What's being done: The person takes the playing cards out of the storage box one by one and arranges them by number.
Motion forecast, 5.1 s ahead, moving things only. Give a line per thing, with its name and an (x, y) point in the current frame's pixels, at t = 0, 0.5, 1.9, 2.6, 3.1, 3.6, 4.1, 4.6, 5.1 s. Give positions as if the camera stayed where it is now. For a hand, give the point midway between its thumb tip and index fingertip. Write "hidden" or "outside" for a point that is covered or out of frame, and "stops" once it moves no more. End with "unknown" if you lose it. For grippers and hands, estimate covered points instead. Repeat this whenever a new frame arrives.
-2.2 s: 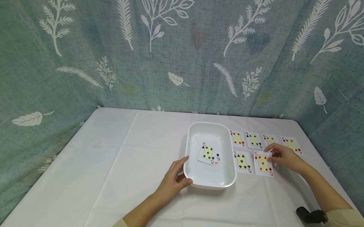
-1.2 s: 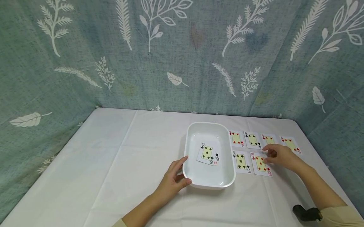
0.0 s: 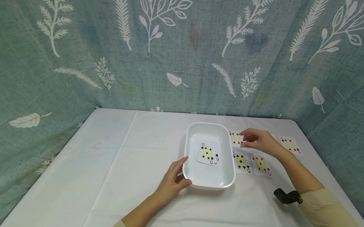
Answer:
five of spades playing card: (207, 154) (207, 154) (207, 154) (201, 156) (200, 156) (200, 155) (202, 153) (216, 148) (232, 143)
right hand: (233, 141) (217, 140) (199, 149) (195, 153) (194, 148) (196, 145) (199, 143) (212, 137) (230, 133)

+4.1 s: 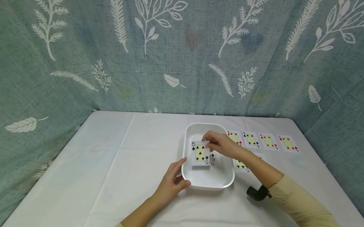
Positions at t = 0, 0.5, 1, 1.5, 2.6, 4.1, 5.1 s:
five of spades playing card: (200, 153) (214, 148) (230, 142) (248, 144) (276, 156) (280, 165) (280, 165)
right hand: (197, 144) (210, 137) (228, 132) (246, 135) (276, 147) (274, 156) (274, 157)

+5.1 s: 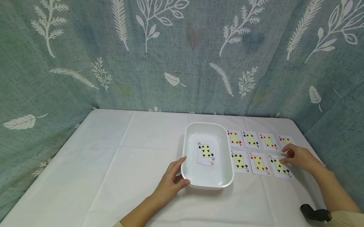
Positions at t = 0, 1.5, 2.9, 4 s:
right hand: (274, 157) (249, 141) (211, 142) (197, 148)

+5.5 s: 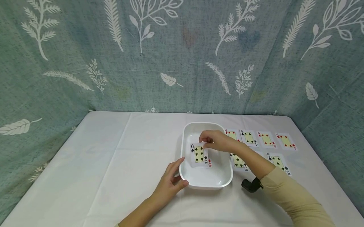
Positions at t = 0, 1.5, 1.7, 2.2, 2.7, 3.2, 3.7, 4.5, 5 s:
six of spades playing card: (199, 154) (228, 164) (236, 169) (250, 184) (247, 190) stops
right hand: (195, 145) (228, 154) (237, 159) (249, 171) (245, 178) (240, 178) (239, 179) (236, 175) (230, 159)

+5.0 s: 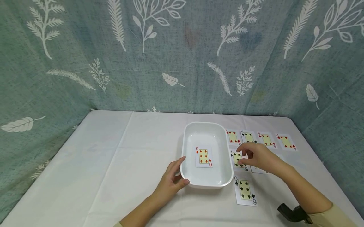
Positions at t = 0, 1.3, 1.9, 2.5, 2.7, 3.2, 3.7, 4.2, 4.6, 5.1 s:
six of diamonds playing card: (204, 157) (204, 157) (204, 157) (201, 157) (200, 156) (195, 153) (196, 152) (204, 154) (218, 154) (243, 160)
right hand: (231, 159) (199, 147) (197, 152) (195, 153) (194, 152) (190, 146) (191, 144) (200, 145) (216, 146) (240, 152)

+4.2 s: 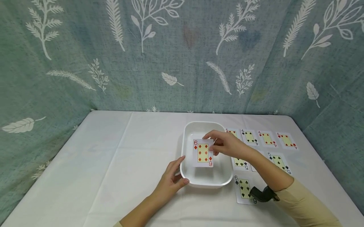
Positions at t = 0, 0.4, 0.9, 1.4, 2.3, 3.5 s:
six of diamonds playing card: (203, 153) (218, 153) (242, 159) (262, 172) (270, 191) (270, 192)
right hand: (199, 145) (215, 145) (240, 151) (258, 162) (263, 181) (261, 182)

